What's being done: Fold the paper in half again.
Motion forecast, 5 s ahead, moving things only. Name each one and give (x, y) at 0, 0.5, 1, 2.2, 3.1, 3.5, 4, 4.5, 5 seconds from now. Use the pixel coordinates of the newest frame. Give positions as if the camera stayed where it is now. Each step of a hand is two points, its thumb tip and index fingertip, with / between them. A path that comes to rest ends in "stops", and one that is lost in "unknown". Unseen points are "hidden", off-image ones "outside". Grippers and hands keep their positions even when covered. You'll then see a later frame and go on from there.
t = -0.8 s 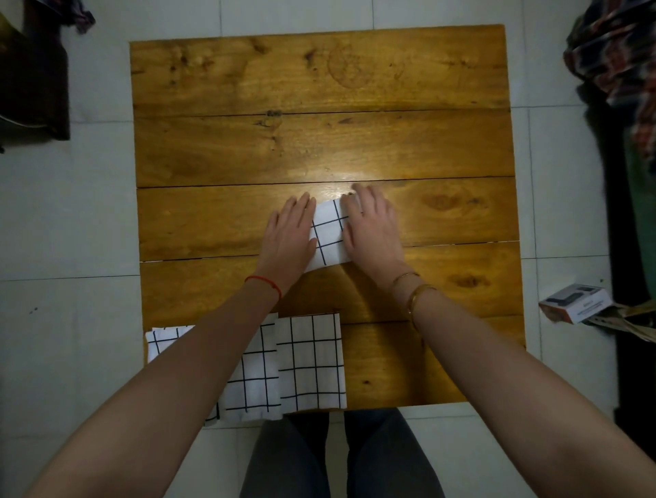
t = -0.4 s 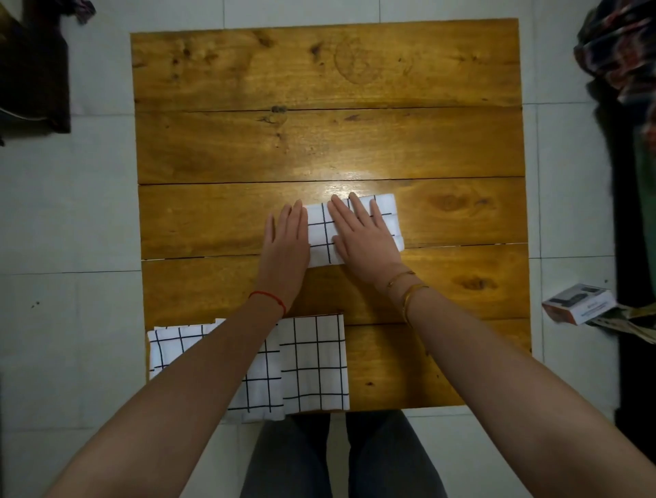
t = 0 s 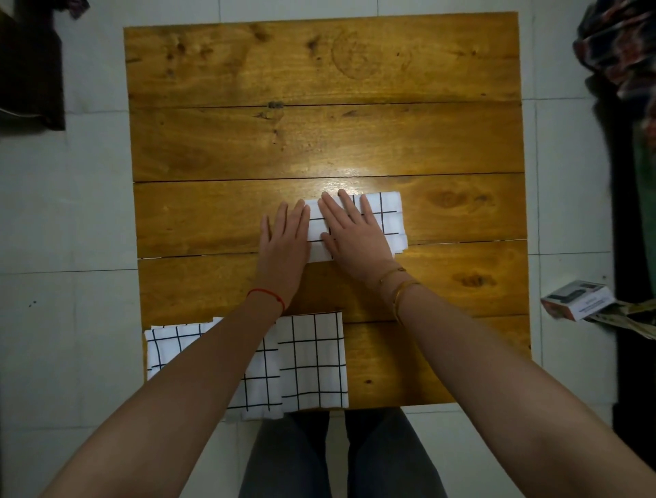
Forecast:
folded white grid-patterned sheet: (354, 226) (353, 227) (353, 228) (349, 229) (383, 325) (382, 359) (380, 366) stops
left hand: (304, 241)/(300, 207) (306, 244)/(304, 207) (295, 290)/(308, 259) (315, 249)/(307, 253) (337, 294)/(349, 282) (339, 323)/(354, 315) (345, 388)/(341, 361) (343, 408)/(336, 373) (330, 412)/(323, 376)
right hand: (324, 232)/(325, 199) (377, 226)/(385, 194) (339, 286)/(334, 254) (377, 203)/(371, 187) (409, 335)/(412, 318) (404, 371)/(409, 355) (420, 376)/(425, 356) (412, 387)/(415, 354) (409, 387)/(413, 357)

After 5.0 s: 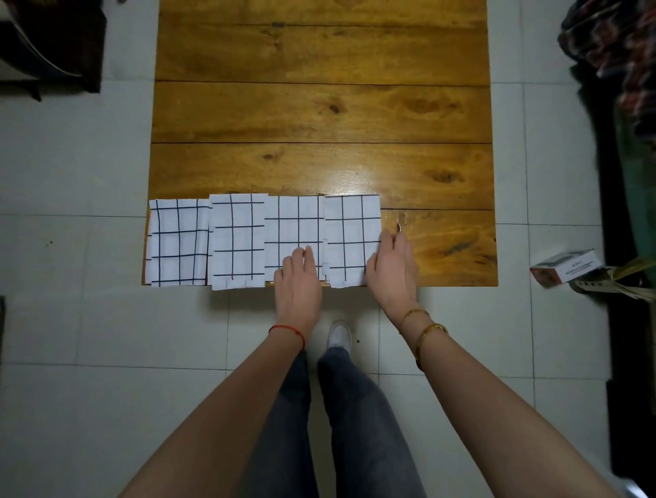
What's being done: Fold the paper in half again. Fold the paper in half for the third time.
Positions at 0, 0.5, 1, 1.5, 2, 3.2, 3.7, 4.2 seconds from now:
left hand: (307, 279)/(303, 246) (257, 279)/(252, 247) (241, 278)/(241, 244) (198, 273)/(195, 241) (192, 269)/(191, 236) (164, 280)/(156, 254) (163, 279)/(158, 253) (263, 263)/(265, 233)
right hand: (380, 257)/(386, 234) (327, 264)/(330, 236) (316, 261)/(317, 238) (264, 256)/(266, 240) (261, 251)/(263, 237) (275, 241)/(275, 225) (266, 248)/(268, 233) (373, 256)/(376, 237)

